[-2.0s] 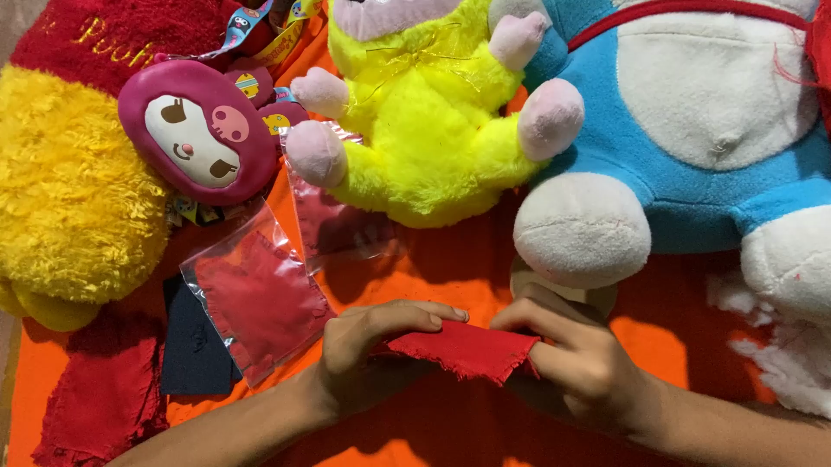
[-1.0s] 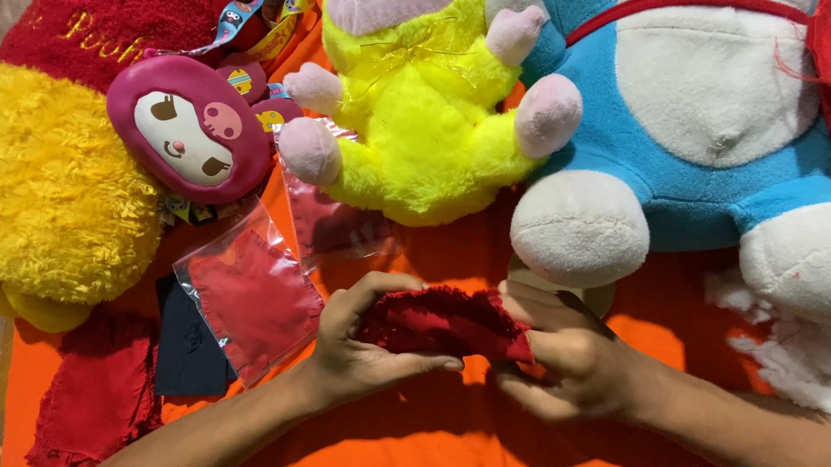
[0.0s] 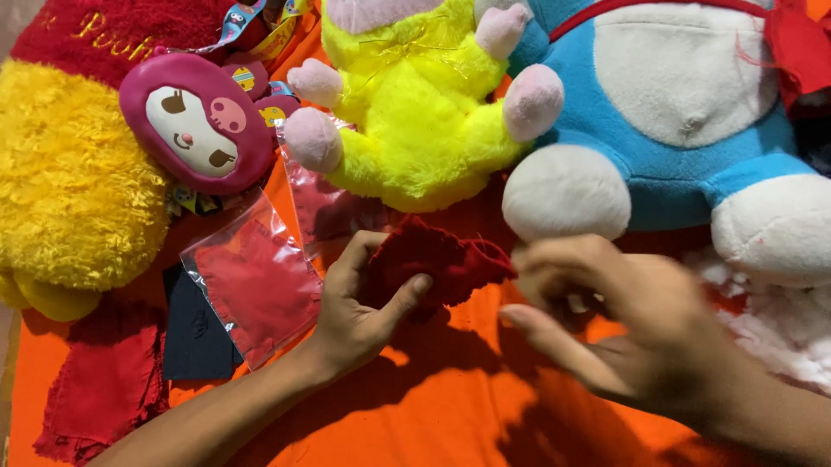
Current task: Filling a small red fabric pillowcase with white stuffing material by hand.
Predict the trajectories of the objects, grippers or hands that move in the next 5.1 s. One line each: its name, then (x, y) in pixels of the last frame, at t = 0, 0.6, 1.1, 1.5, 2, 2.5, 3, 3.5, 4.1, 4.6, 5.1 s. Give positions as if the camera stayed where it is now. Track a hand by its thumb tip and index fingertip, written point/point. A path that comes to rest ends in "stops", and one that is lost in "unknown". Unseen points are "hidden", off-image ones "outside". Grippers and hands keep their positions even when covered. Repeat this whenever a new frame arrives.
small red fabric pillowcase: (435, 263) (440, 278) (424, 287) (408, 248) (411, 267) (421, 315) (420, 312) (424, 286) (438, 254) (434, 244) (449, 253)
small clump of white stuffing: hidden hidden (585, 430) (471, 353) (490, 339) (485, 288) (469, 224) (469, 224) (469, 224) (469, 224) hidden
small tuft of white stuffing: hidden hidden hidden hidden hidden hidden (513, 320) (502, 314) (515, 299) (495, 293) (504, 292)
left hand: (422, 277)/(404, 256) (449, 308)/(418, 274) (446, 327)/(416, 260) (439, 269)/(421, 230) (452, 286)/(411, 243) (451, 304)/(436, 258) (445, 312)/(429, 248) (448, 297)/(385, 249) (456, 285)/(454, 293) (449, 272)/(450, 274) (453, 279)/(459, 281)
right hand: (511, 322)/(519, 270) (683, 313)/(692, 289) (574, 413)/(536, 386) (456, 331)/(457, 316) (483, 299)/(465, 289) (510, 313)/(504, 303) (541, 325)/(512, 324) (469, 311)/(476, 300) (476, 295)/(475, 297) (492, 298)/(477, 276) (503, 305)/(491, 272)

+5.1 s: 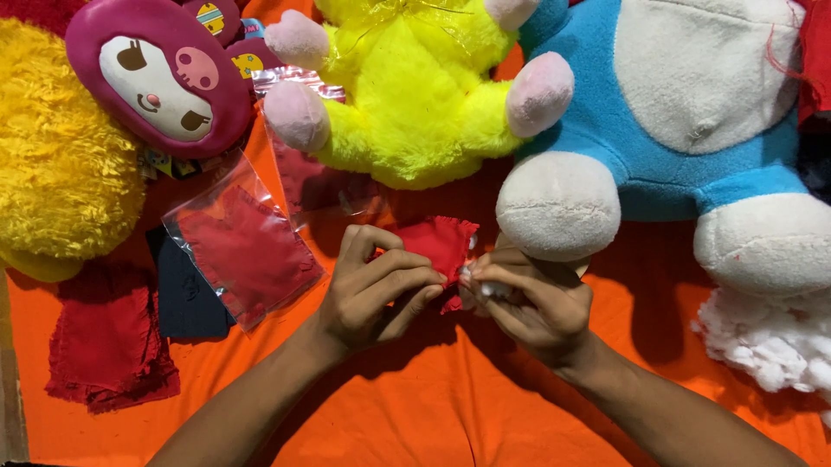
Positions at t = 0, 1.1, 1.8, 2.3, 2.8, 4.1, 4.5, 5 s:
small red fabric pillowcase: (434, 250) (442, 256) (437, 252) (436, 252) (436, 254) (427, 299) (443, 325) (443, 330)
small tuft of white stuffing: (483, 288) (453, 298) (461, 293) (500, 285) (469, 302) (490, 306) hidden hidden
left hand: (436, 284)/(442, 280) (435, 285)/(443, 282) (437, 285)/(442, 288) (443, 288)/(436, 288) (443, 300)/(437, 294) (423, 303)/(413, 275) (415, 316)/(421, 310) (420, 314)/(422, 316)
right hand: (481, 297)/(473, 269) (461, 294)/(456, 293) (466, 288)/(461, 280) (480, 291)/(450, 277) (478, 294)/(455, 271) (455, 327)/(473, 325) (457, 338)/(474, 327) (457, 337)/(494, 335)

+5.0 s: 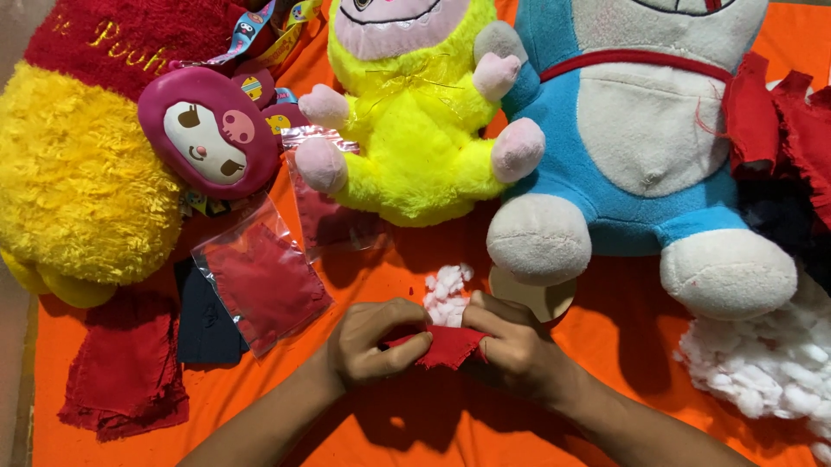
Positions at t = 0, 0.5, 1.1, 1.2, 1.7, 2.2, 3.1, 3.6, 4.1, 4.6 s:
small red fabric pillowcase: (441, 346) (440, 341) (436, 348) (438, 355) (439, 333) (439, 330) (422, 311) stops
left hand: (421, 333)/(423, 335) (424, 327)/(422, 329) (426, 333)/(416, 327) (429, 343)/(423, 330) (414, 324)/(422, 316) (416, 329)/(424, 312) (413, 312)/(409, 300) (406, 307)/(406, 297) (417, 306)/(409, 293) (410, 305)/(405, 293)
right hand: (454, 350)/(487, 351) (447, 354)/(495, 354) (449, 352)/(458, 354) (445, 361)/(457, 359) (454, 357)/(471, 352) (458, 360)/(456, 354) (457, 330)/(460, 311) (461, 323)/(467, 304) (457, 332)/(463, 313) (468, 315)/(459, 292)

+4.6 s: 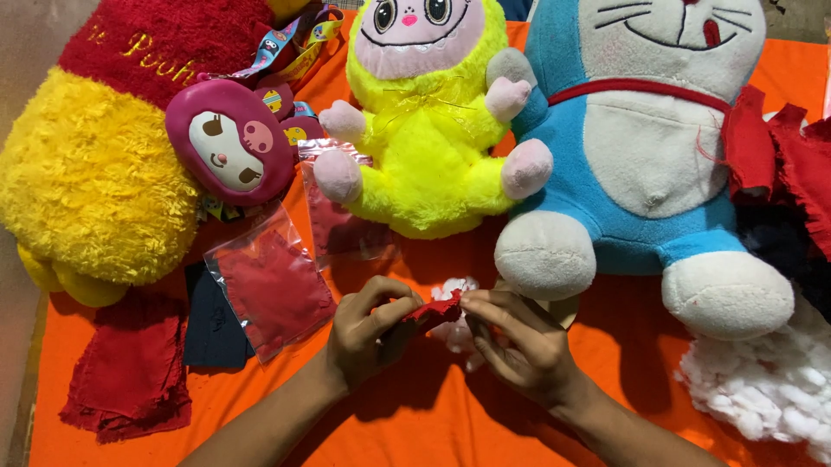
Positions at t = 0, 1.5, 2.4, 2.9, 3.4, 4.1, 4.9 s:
small red fabric pillowcase: (431, 315) (436, 373) (430, 369) (430, 370) (430, 370) (434, 352) (430, 351)
left hand: (420, 313)/(416, 301) (446, 338)/(448, 332) (444, 352)/(446, 331) (449, 344)/(448, 331) (448, 346)/(447, 329) (451, 347)/(456, 313) (447, 340)/(451, 312)
right hand: (475, 325)/(467, 302) (464, 348)/(464, 330) (471, 355)/(460, 343) (469, 356)/(456, 345) (459, 361)/(461, 350) (476, 345)/(469, 336) (460, 354)/(458, 329)

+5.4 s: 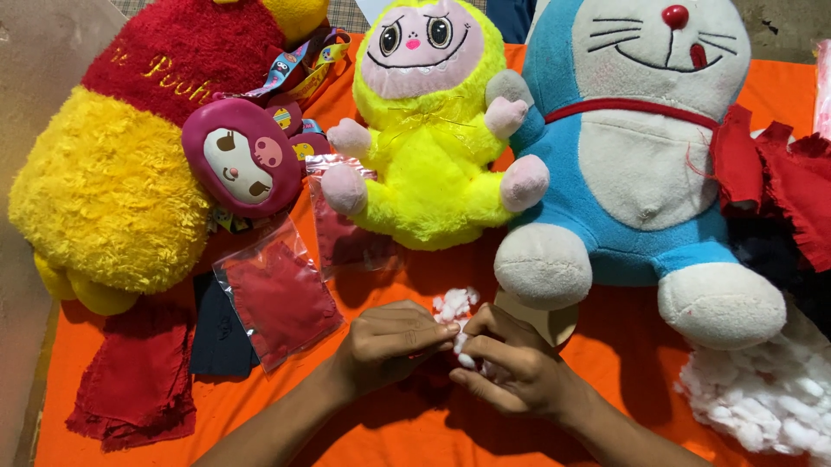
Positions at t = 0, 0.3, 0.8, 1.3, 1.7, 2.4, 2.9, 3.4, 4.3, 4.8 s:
small red fabric pillowcase: (432, 370) (432, 369) (436, 366) (435, 366) (445, 362) (444, 362) (440, 348) (453, 328) (447, 318) (447, 314)
small tuft of white stuffing: (466, 350) (468, 349) (464, 333) (461, 338) (490, 367) (487, 373) hidden hidden hidden hidden
left hand: (448, 344)/(453, 331) (449, 347)/(456, 331) (446, 343)/(450, 327) (444, 341)/(451, 327) (446, 343)/(450, 323) (450, 346)/(453, 324) (437, 354)/(431, 299) (445, 347)/(420, 290) (442, 338)/(412, 292) (440, 335)/(407, 292)
right hand: (453, 373)/(459, 359) (448, 372)/(471, 362) (454, 363)/(464, 349) (452, 369)/(460, 352) (456, 363)/(462, 323) (445, 382)/(474, 369) (449, 371)/(468, 355) (457, 367)/(458, 349) (472, 357)/(466, 330) (464, 357)/(470, 320)

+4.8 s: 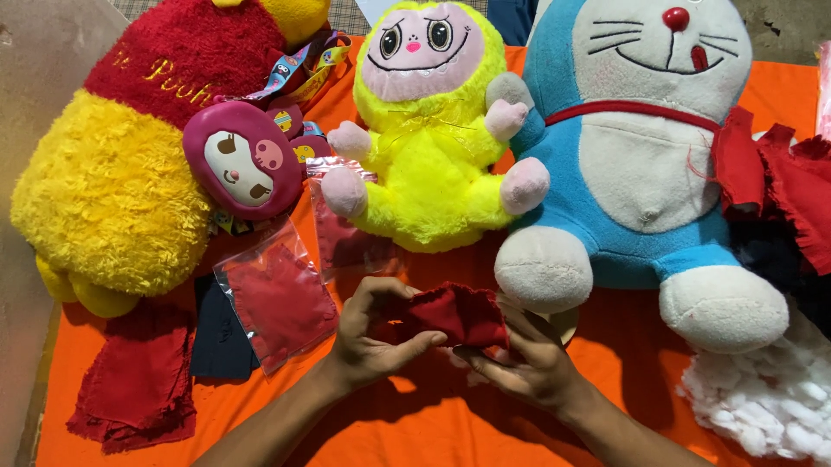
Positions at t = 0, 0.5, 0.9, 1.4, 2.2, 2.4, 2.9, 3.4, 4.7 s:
small red fabric pillowcase: (448, 317) (451, 324) (449, 318) (454, 326) (449, 338) (448, 338) (448, 337) (439, 326) (443, 329)
left hand: (441, 338)/(408, 295) (445, 346)/(413, 304) (439, 339)/(404, 298) (445, 350)/(411, 305) (445, 344)/(438, 318) (444, 341)/(437, 317) (442, 341)/(431, 316) (434, 340)/(425, 300) (441, 341)/(426, 305)
right hand: (464, 359)/(470, 323) (464, 376)/(465, 338) (464, 366)/(473, 334) (470, 359)/(460, 353) (465, 359)/(454, 355) (462, 363)/(456, 356) (452, 364)/(468, 344) (454, 361)/(467, 329) (453, 364)/(456, 338)

